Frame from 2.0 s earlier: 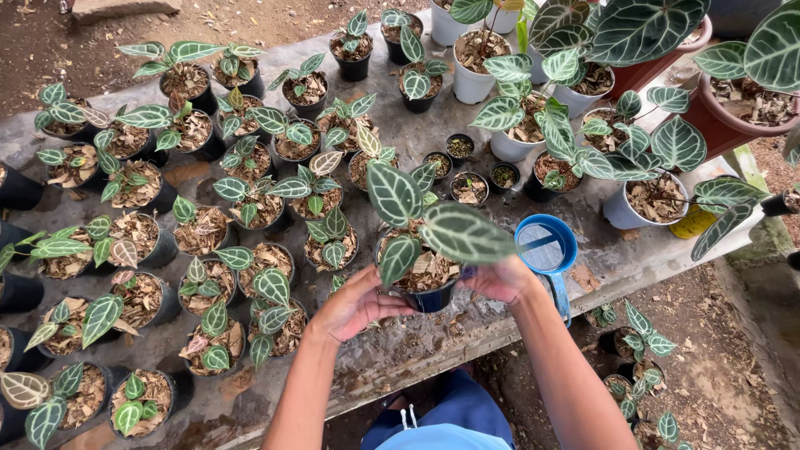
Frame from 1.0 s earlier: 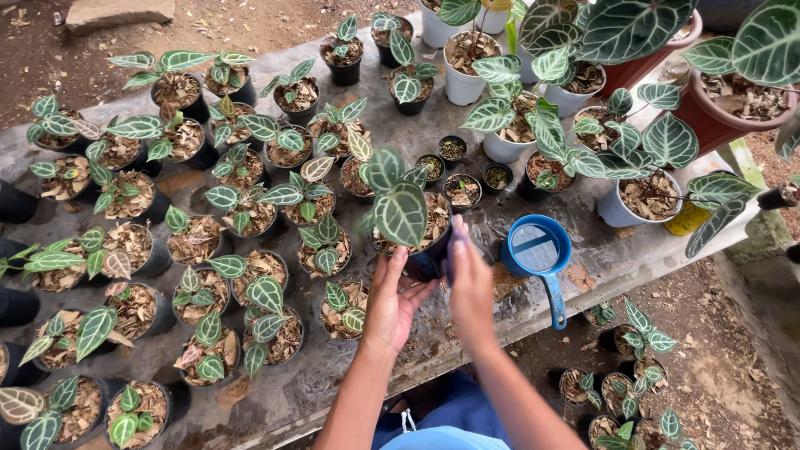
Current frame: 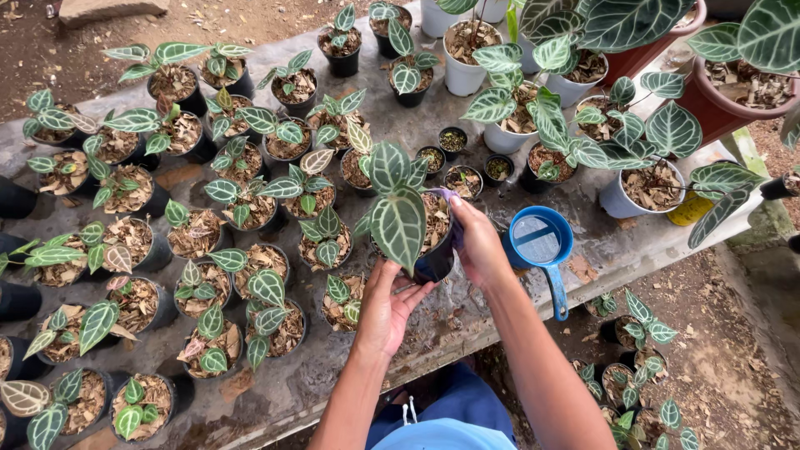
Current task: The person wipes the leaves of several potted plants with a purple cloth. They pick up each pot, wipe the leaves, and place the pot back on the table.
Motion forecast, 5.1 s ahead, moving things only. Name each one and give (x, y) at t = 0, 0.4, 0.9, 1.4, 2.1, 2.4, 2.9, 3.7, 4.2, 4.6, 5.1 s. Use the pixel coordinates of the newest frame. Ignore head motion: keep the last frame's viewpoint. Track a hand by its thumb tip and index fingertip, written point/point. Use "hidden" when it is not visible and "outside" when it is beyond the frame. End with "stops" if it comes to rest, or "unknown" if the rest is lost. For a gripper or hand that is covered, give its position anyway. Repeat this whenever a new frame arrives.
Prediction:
black pot with white-veined plant: (419, 233) (413, 231) (425, 260) (434, 244) (419, 235) (435, 250) (445, 249) (482, 236) (472, 233) (477, 229) (460, 225)
purple cloth: (450, 210) (452, 247) (464, 254) (473, 260) (461, 228) (468, 223) (480, 302) (507, 256) (524, 226) (513, 219) (500, 231)
left hand: (393, 262)/(405, 255) (392, 257)/(401, 262) (371, 274)/(394, 260) (391, 273)/(391, 247) (394, 258)/(408, 262) (404, 268)/(418, 271) (413, 266)/(422, 273) (463, 254)/(469, 258) (456, 252)/(460, 257) (453, 246)/(464, 249) (437, 241)/(443, 248)
right hand: (454, 198)/(435, 196) (457, 252)/(457, 221) (465, 220)/(432, 235) (481, 224)/(452, 230) (469, 227)/(454, 212) (480, 228)/(459, 216) (482, 294)/(475, 286) (523, 264)/(520, 262) (534, 223)/(519, 216) (523, 220)/(508, 211) (518, 228)/(505, 221)

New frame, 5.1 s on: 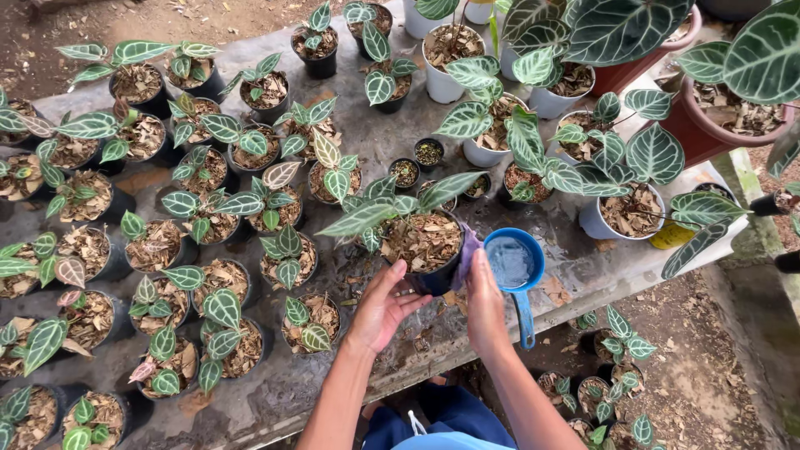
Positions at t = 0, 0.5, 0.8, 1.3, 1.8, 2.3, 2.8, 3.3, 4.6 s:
black pot with white-veined plant: (424, 247) (433, 273) (447, 256) (448, 245) (450, 240) (453, 238) (460, 248) stops
purple cloth: (468, 252) (474, 258) (478, 261) (484, 267) (509, 258) (497, 231) (491, 217) (497, 239) (494, 269)
left hand: (397, 266)/(406, 271) (387, 274)/(406, 254) (404, 259)/(403, 238) (434, 267)/(433, 256) (422, 254)/(437, 256) (428, 252)/(439, 257) (436, 269)/(443, 269) (427, 265)/(440, 266) (443, 266)/(445, 258)
right hand: (485, 252)/(476, 240) (476, 241)/(448, 240) (494, 235)/(461, 240) (497, 242)/(470, 237) (517, 267)/(511, 260) (498, 235)/(489, 221) (499, 212)/(477, 207) (509, 238)/(494, 225) (501, 254)/(482, 254)

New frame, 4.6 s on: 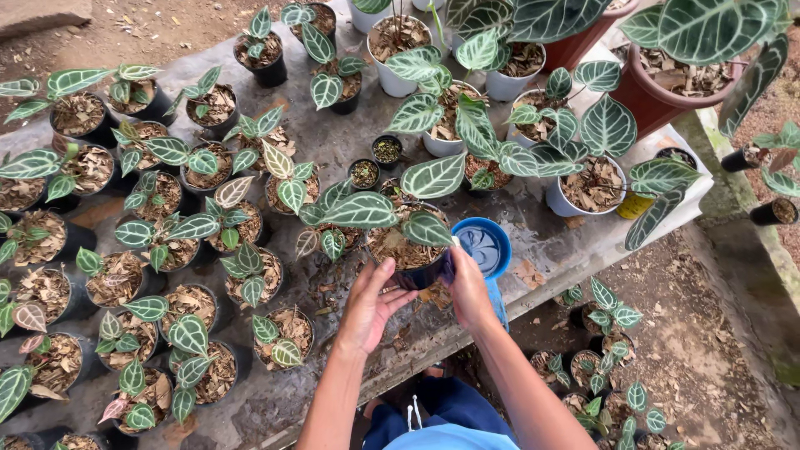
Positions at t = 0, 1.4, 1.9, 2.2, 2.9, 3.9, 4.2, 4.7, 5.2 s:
black pot with white-veined plant: (410, 245) (409, 240) (407, 240) (402, 249) (404, 243) (384, 246) (397, 242) (399, 248) (390, 246)
purple cloth: (450, 260) (447, 205) (441, 215) (441, 263) (447, 262) (467, 246) (439, 219) (443, 243) (427, 220)
left hand: (386, 265)/(395, 255) (388, 259)/(398, 256) (380, 262)/(394, 260) (368, 265)/(386, 266) (388, 275)/(382, 247) (358, 265)/(377, 262) (373, 260)/(388, 259) (378, 268)/(387, 259) (360, 268)/(383, 266)
right hand: (455, 244)/(437, 246) (463, 203)/(447, 196) (447, 218)/(428, 213) (447, 226)/(420, 238) (461, 227)/(441, 230) (469, 250)/(474, 242) (435, 223)/(428, 218) (447, 210)/(428, 209) (439, 223)/(425, 220)

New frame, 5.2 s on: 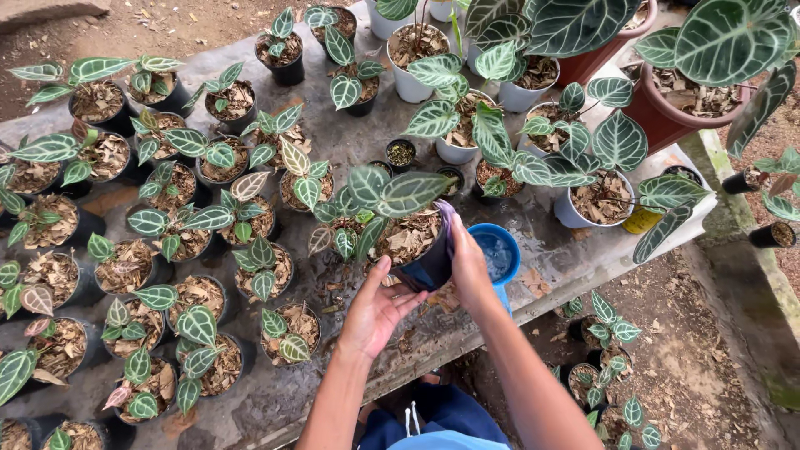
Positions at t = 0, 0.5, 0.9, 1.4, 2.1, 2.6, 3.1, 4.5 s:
black pot with white-veined plant: (412, 243) (421, 266) (428, 258) (430, 251) (412, 244) (408, 226) (409, 242) (435, 250)
purple cloth: (446, 220) (456, 250) (465, 276) (462, 277) (479, 253) (438, 250) (451, 219) hidden
left hand: (383, 263)/(403, 263) (373, 279)/(398, 271) (368, 261)/(383, 246) (413, 276)/(414, 260) (384, 261)/(399, 262) (392, 249)/(409, 253) (391, 263)/(400, 261) (420, 274)/(414, 250)
right hand: (459, 223)/(443, 220) (457, 222)/(426, 251) (471, 229)/(439, 240) (473, 239)/(445, 237) (482, 262)/(482, 250) (432, 262)/(444, 230) (454, 211)/(438, 199) (491, 235)/(461, 234)

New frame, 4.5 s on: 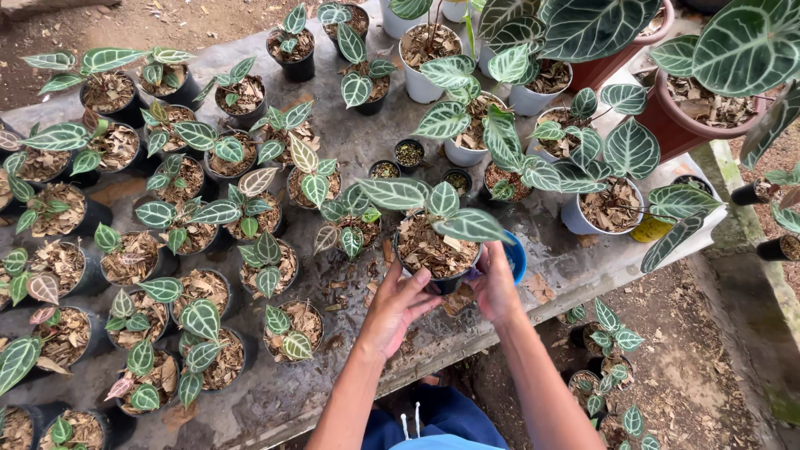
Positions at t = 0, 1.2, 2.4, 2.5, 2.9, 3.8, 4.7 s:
black pot with white-veined plant: (436, 250) (425, 245) (418, 254) (427, 261) (436, 279) (420, 260) (421, 239)
purple cloth: hidden (468, 224) (462, 245) (462, 247) (461, 255) (459, 271) (463, 245)
left hand: (421, 274)/(415, 249) (402, 262)/(416, 264) (391, 273)/(405, 268) (395, 279)/(413, 275) (391, 282)/(399, 266) (394, 277)/(402, 278) (400, 257)/(413, 261)
right hand: (493, 236)/(462, 234) (470, 226)/(458, 214) (468, 245)/(453, 236) (461, 241)/(444, 237) (471, 236)/(447, 241) (460, 242)/(448, 243) (456, 255)/(456, 236)

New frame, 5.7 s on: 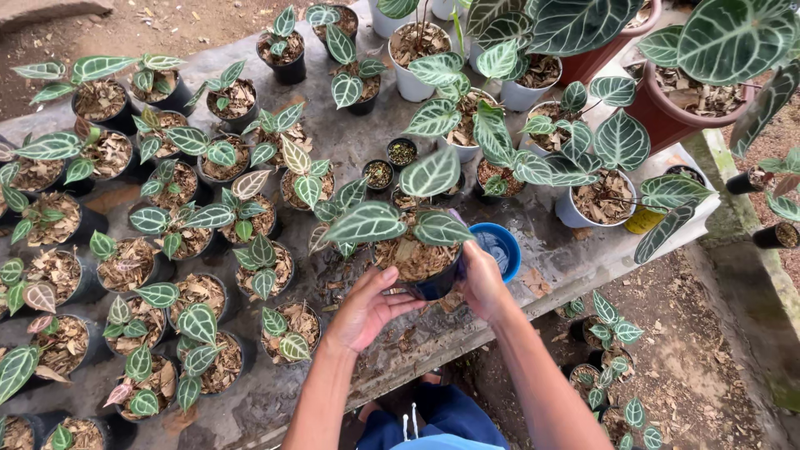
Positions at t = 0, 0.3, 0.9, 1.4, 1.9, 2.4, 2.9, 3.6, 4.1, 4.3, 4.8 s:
black pot with white-veined plant: (419, 256) (426, 272) (435, 259) (426, 260) (418, 250) (422, 238) (426, 264) (422, 256) (410, 254) (406, 262) (392, 310)
purple cloth: (461, 257) hidden hidden hidden hidden (467, 230) (465, 250) (462, 270) (494, 285) (491, 286) (497, 283)
left hand: (389, 271)/(404, 265) (384, 280)/(402, 265) (377, 265)/(373, 247) (394, 275)/(407, 271) (377, 267)/(391, 261) (389, 257)/(401, 257) (387, 275)/(401, 273) (378, 269)/(400, 269) (376, 275)/(393, 266) (380, 284)/(390, 267) (369, 336)/(367, 310)
right hand: (464, 239)/(445, 225) (472, 231)/(443, 245) (491, 234)/(476, 231) (468, 255)/(458, 261) (483, 260)/(483, 258) (467, 236)/(457, 220) (454, 227)/(442, 224) (458, 241)/(441, 249) (481, 295)/(490, 266) (492, 277)/(494, 257) (434, 290)/(418, 276)

